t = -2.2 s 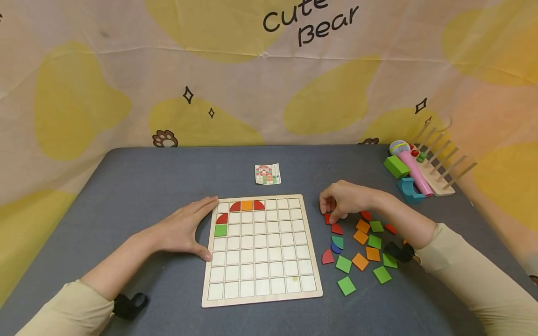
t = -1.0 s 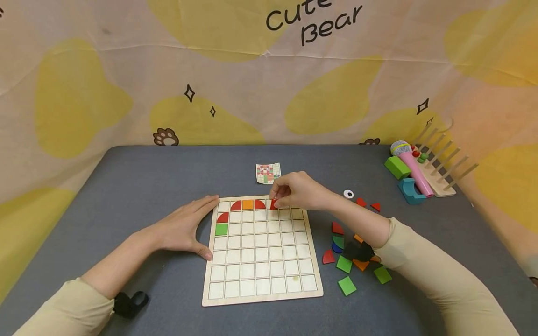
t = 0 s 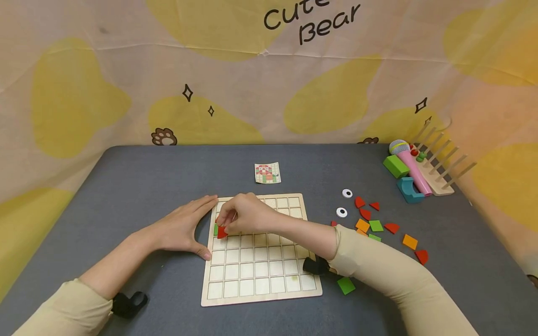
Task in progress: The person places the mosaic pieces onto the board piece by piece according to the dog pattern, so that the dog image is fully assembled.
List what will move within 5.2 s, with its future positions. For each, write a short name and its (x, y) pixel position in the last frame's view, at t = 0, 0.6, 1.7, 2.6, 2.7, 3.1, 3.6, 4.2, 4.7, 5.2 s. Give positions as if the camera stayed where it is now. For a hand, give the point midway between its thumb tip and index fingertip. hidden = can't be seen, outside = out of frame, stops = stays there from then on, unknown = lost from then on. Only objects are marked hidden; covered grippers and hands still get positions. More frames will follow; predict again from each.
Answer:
red quarter-circle tile: (221, 232) (219, 243) stops
round white eye tile: (341, 212) (341, 212) (341, 212) (341, 212) (341, 212) (341, 212) (341, 212) (341, 213) (314, 199) (266, 193)
right hand: (220, 230) (218, 239) (218, 242) (275, 182) (287, 173) (327, 171) (338, 206) (337, 215) (310, 201) (261, 194)

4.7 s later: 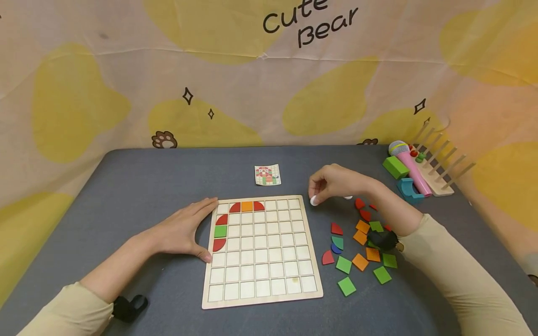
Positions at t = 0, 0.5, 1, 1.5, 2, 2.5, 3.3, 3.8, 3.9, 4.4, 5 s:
round white eye tile: (314, 201) (267, 195) (246, 198) (234, 214) (234, 219) stops
right hand: (310, 202) (261, 196) (240, 198) (231, 211) (231, 216) (230, 217) (253, 188) (308, 170) (317, 172) (346, 192) (344, 196)

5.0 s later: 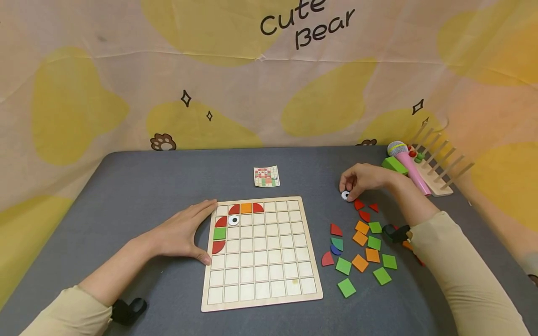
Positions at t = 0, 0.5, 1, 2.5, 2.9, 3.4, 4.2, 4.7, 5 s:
round white eye tile: (346, 195) (346, 195) (339, 194) (257, 218) stops
right hand: (343, 197) (343, 196) (336, 195) (253, 215) (256, 216) (257, 217) (312, 182) (347, 195) (364, 200)

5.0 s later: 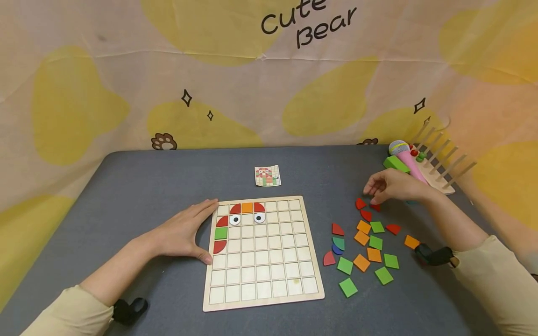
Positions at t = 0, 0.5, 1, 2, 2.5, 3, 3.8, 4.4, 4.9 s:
small red triangle tile: (376, 207) (376, 206) (363, 196) (277, 205) (246, 209) (246, 221) stops
right hand: (365, 199) (374, 209) (362, 196) (274, 204) (244, 210) (242, 220) (242, 221) (250, 209) (304, 186)

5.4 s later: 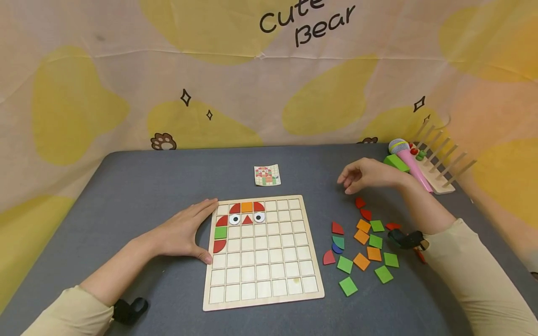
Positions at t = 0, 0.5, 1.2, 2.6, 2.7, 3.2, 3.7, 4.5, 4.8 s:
red quarter-circle tile: (360, 203) (360, 203) (360, 202) (306, 201) (301, 202) (287, 208) (281, 209) (259, 228) (258, 229)
right hand: (340, 189) (359, 200) (359, 203) (304, 205) (300, 206) (286, 210) (280, 210) (254, 226) (253, 227)

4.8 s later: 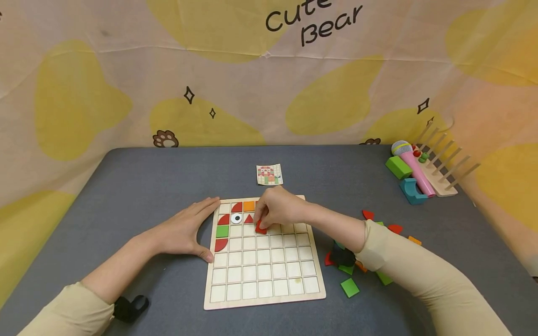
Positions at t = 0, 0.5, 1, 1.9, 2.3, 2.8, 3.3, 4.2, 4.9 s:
red quarter-circle tile: (339, 230) (339, 230) (339, 230) (339, 230) (339, 230) (340, 229) (341, 228) (291, 221) (265, 239)
right hand: (255, 227) (255, 228) (255, 229) (314, 209) (335, 224) (336, 232) (338, 230) (288, 220) (262, 235)

